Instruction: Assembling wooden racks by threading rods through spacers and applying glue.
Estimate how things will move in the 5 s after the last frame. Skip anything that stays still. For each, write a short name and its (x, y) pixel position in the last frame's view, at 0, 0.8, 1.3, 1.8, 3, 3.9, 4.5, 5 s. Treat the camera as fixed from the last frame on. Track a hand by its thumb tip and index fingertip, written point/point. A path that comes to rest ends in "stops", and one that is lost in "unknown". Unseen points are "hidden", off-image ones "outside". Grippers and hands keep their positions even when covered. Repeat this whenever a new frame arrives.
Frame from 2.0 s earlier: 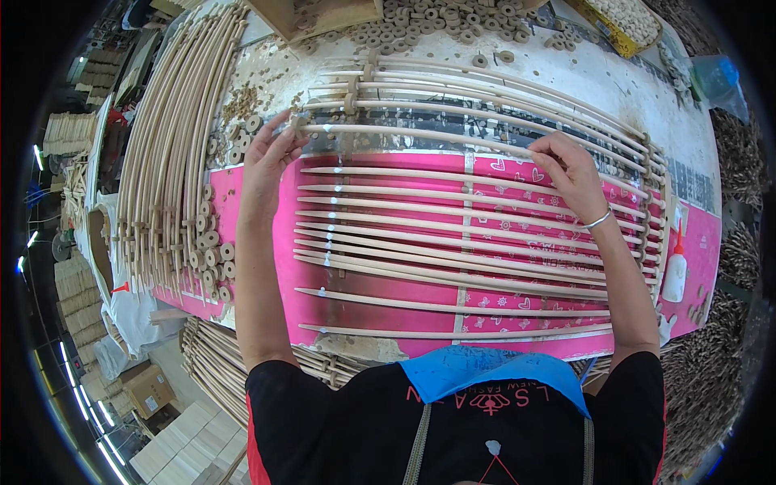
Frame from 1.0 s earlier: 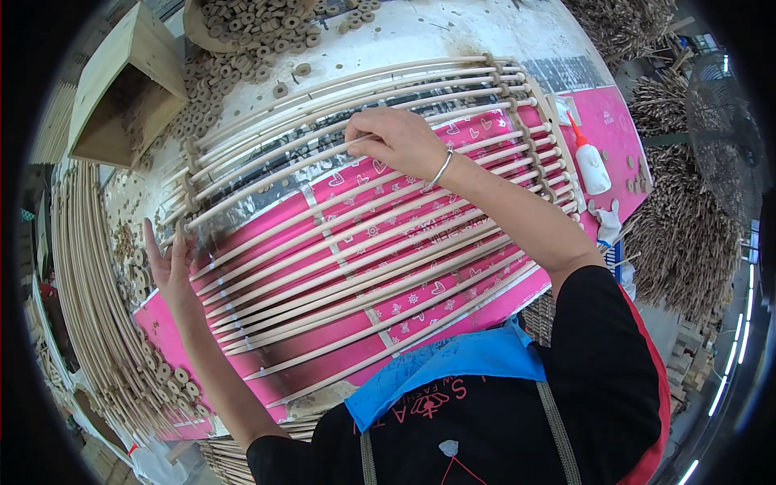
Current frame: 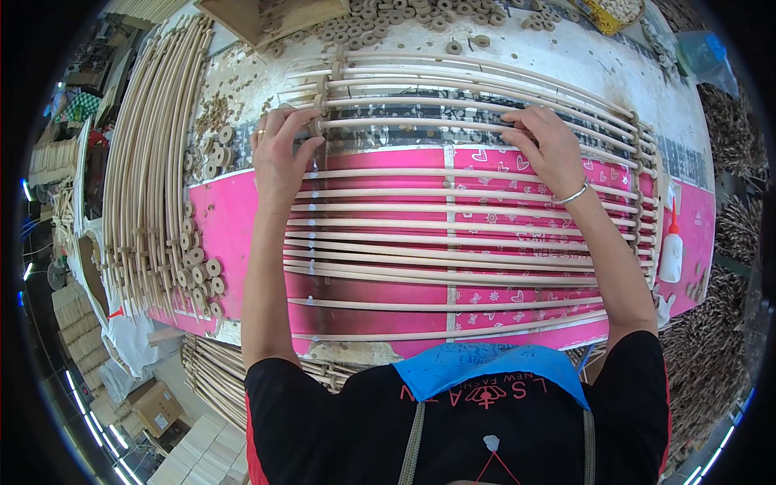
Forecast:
pointed wooden rod: (455, 172) (454, 167) (446, 140) (448, 138) stops
brown ring spacer: hidden (216, 157) (252, 146) (261, 146) (299, 149) (318, 147) stops
left hand: (318, 140)/(315, 111) (226, 159)/(217, 144) (238, 147)/(250, 133) (248, 146)/(255, 128) (283, 147)/(267, 122) (317, 162)/(315, 135) (231, 153)/(218, 138) (229, 157)/(230, 149)
right hand: (509, 132)/(512, 124) (517, 179)/(521, 170) (521, 162)/(522, 152) (522, 160)/(523, 150) (502, 154)/(510, 147) (514, 150)/(520, 144) (522, 188)/(526, 180) (521, 190)/(523, 182)

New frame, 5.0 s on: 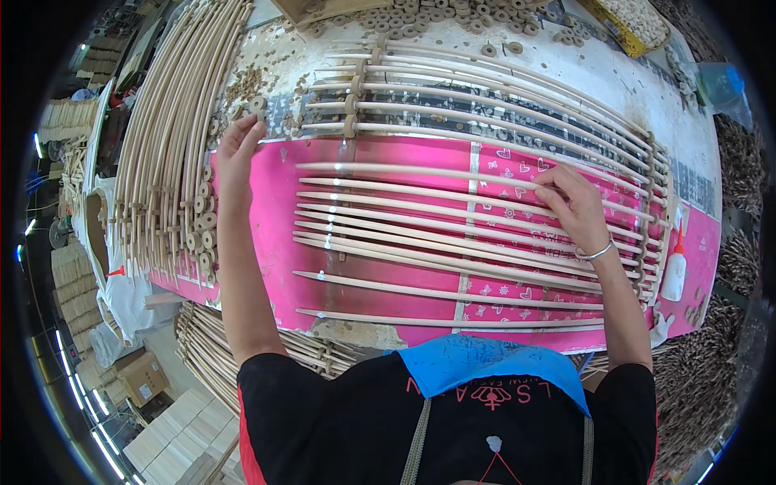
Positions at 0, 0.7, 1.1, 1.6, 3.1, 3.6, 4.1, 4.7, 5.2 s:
pointed wooden rod: (473, 176) (470, 147) (471, 146) (472, 143) (483, 161) (478, 164) stops
pointed wooden rod: (472, 199) (472, 199) (472, 199) (472, 199) (472, 199) (472, 199) (472, 199) (473, 197) (469, 167)
brown ring spacer: (257, 122) (283, 127) (293, 123) (305, 119) (351, 146) stops
brown ring spacer: hidden hidden hidden hidden hidden hidden hidden (258, 107) (276, 134)
left hand: (257, 126)/(259, 119) (267, 133)/(283, 123) (288, 128)/(287, 108) (296, 125)/(270, 104) (349, 161)/(351, 131) (337, 163)/(340, 134) (331, 147)/(321, 116) (262, 111)/(259, 92) (263, 139)/(273, 120)
right hand: (540, 191)/(542, 184) (542, 174)/(543, 167) (534, 169)/(534, 162) (531, 166)/(535, 155) (534, 172)/(535, 170) (520, 175)/(527, 169) (540, 178)/(546, 170) (535, 214)/(540, 204) (541, 194)/(540, 186)

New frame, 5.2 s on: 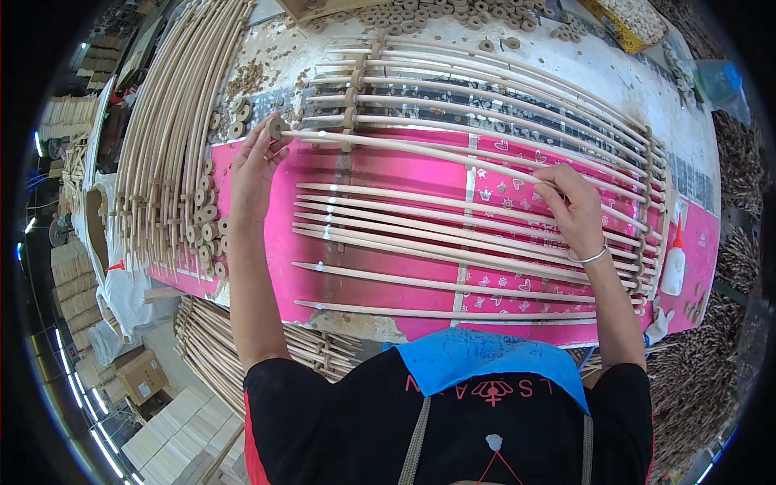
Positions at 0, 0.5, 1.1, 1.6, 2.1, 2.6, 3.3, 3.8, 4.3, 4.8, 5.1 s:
pointed wooden rod: (467, 160) (472, 153) (469, 166) stops
pointed wooden rod: (468, 205) (468, 205) (468, 205) (468, 205) (468, 205) (468, 205) (467, 206) (465, 178) (464, 177) (474, 188) (480, 189)
brown ring spacer: (276, 127) (292, 124) (310, 148) (328, 156) (341, 164) stops
brown ring spacer: hidden hidden hidden hidden hidden hidden (228, 105) (268, 143) (289, 149) (266, 169) (279, 170)
left hand: (264, 132)/(273, 115) (280, 130)/(266, 106) (306, 149)/(268, 119) (303, 171)/(285, 136) (341, 178)/(337, 151) (328, 156)/(316, 129) (233, 108)/(228, 95) (251, 155)/(264, 135) (277, 158)/(288, 138) (269, 184)/(283, 156) (285, 180)/(300, 161)
right hand: (539, 186)/(538, 177) (529, 178)/(532, 168) (529, 185)/(534, 178) (530, 188)/(536, 182) (530, 186)/(534, 183) (536, 181)/(546, 176) (519, 217)/(521, 209) (526, 202)/(526, 193) (519, 199)/(522, 190) (500, 200)/(505, 189) (515, 199)/(519, 194)

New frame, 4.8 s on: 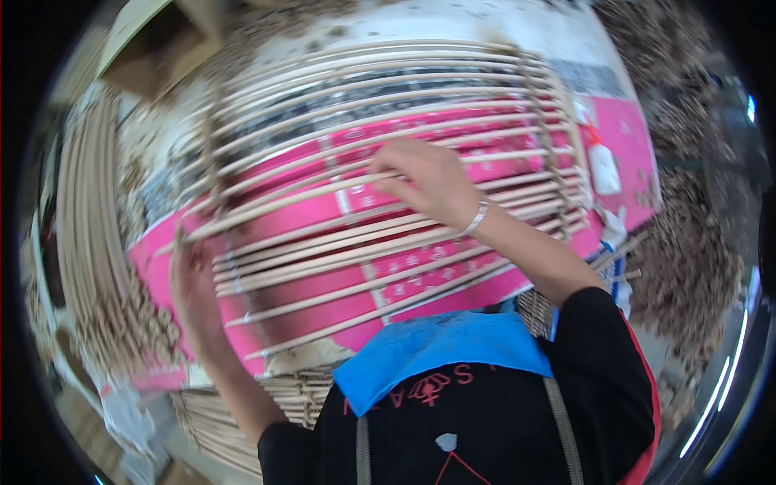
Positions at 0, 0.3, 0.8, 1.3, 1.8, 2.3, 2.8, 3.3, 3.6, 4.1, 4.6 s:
pointed wooden rod: (356, 182) (365, 179) (355, 178) (358, 188) (359, 186) (360, 188) (342, 113) stops
pointed wooden rod: (366, 216) (366, 216) (366, 216) (366, 216) (366, 216) (366, 216) (366, 216) (366, 216) (366, 216) (363, 204) (351, 192)
brown ring spacer: (186, 240) (198, 236) (227, 217) (237, 230) (240, 227) (243, 229) (223, 146) (235, 148) (228, 152) stops
brown ring spacer: hidden hidden hidden hidden hidden hidden hidden (147, 196) (143, 200) (173, 230) (188, 239)
left hand: (180, 256)/(184, 226) (193, 247)/(200, 224) (226, 241)/(202, 209) (234, 244)/(224, 222) (234, 244)/(221, 220) (240, 245)/(226, 221) (168, 245)/(152, 228) (146, 205)/(131, 195) (149, 202)/(142, 192) (170, 236)/(172, 224) (175, 250)/(182, 234)
right hand: (377, 183)/(379, 171) (393, 176)/(398, 169) (411, 171)/(414, 165) (404, 177)/(408, 170) (406, 176)/(410, 171) (403, 180)/(405, 170) (420, 108)/(419, 101) (417, 104)/(416, 96) (422, 122)/(420, 108) (414, 198)/(415, 190) (414, 188)/(415, 179)

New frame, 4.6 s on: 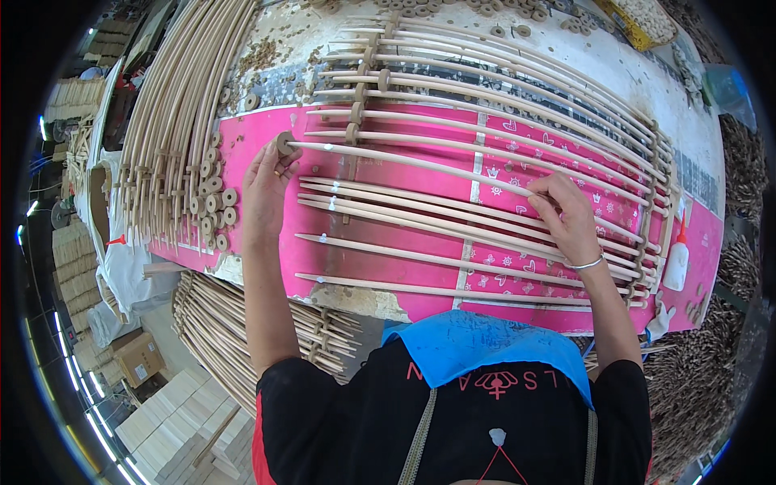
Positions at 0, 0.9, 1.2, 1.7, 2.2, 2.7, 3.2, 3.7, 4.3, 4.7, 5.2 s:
pointed wooden rod: (470, 175) (477, 182) (486, 177) (473, 174) (477, 178) (493, 87) stops
pointed wooden rod: (473, 209) (473, 209) (473, 209) (473, 209) (473, 209) (473, 209) (473, 209) (473, 209) (474, 207) (471, 193) (474, 183)
brown ring spacer: (285, 143) (295, 163) (308, 156) (336, 159) (346, 161) (380, 61) (391, 64) stops
brown ring spacer: hidden hidden hidden hidden hidden hidden (251, 107) (248, 112) (285, 165) (287, 157) (322, 158)
left hand: (270, 146)/(284, 136) (300, 168)/(273, 133) (314, 159)/(292, 125) (328, 171)/(331, 147) (342, 170)/(343, 148) (270, 142)/(263, 120) (250, 102)/(235, 88) (255, 118)/(248, 104) (278, 167)/(283, 155) (277, 161)/(287, 149) (320, 158)/(282, 130)
right hand: (532, 199)/(536, 191) (506, 187)/(512, 182) (513, 185)/(521, 181) (520, 189)/(526, 182) (524, 192)/(528, 182) (570, 121)/(571, 112) (562, 110)/(563, 103) (564, 128)/(562, 118) (521, 221)/(525, 215) (528, 209)/(529, 206) (527, 202)/(529, 195)

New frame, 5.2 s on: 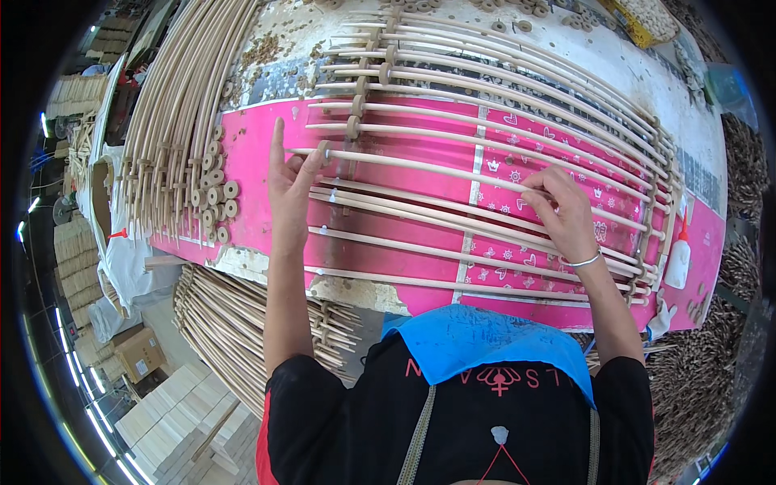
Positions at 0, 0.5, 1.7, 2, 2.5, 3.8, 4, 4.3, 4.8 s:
pointed wooden rod: (474, 176) (476, 175) (475, 170) (485, 174) (498, 77) stops
brown ring spacer: (323, 153) (337, 155) (318, 153) (334, 156) (392, 51) (406, 61) stops
left hand: (320, 151)/(282, 123) (337, 151)/(299, 120) (333, 161)/(333, 138) (317, 160)/(301, 127) (284, 149)/(271, 126) (230, 98)/(228, 82) (220, 97)/(223, 98) (222, 95)/(226, 87) (232, 105)/(232, 94)
right hand: (527, 195)/(529, 189) (523, 190)/(530, 181) (511, 180)/(519, 168) (524, 185)/(530, 177) (591, 125)/(592, 117) (586, 163)/(587, 150) (578, 190)/(578, 178) (547, 220)/(545, 207) (535, 227)/(537, 216)

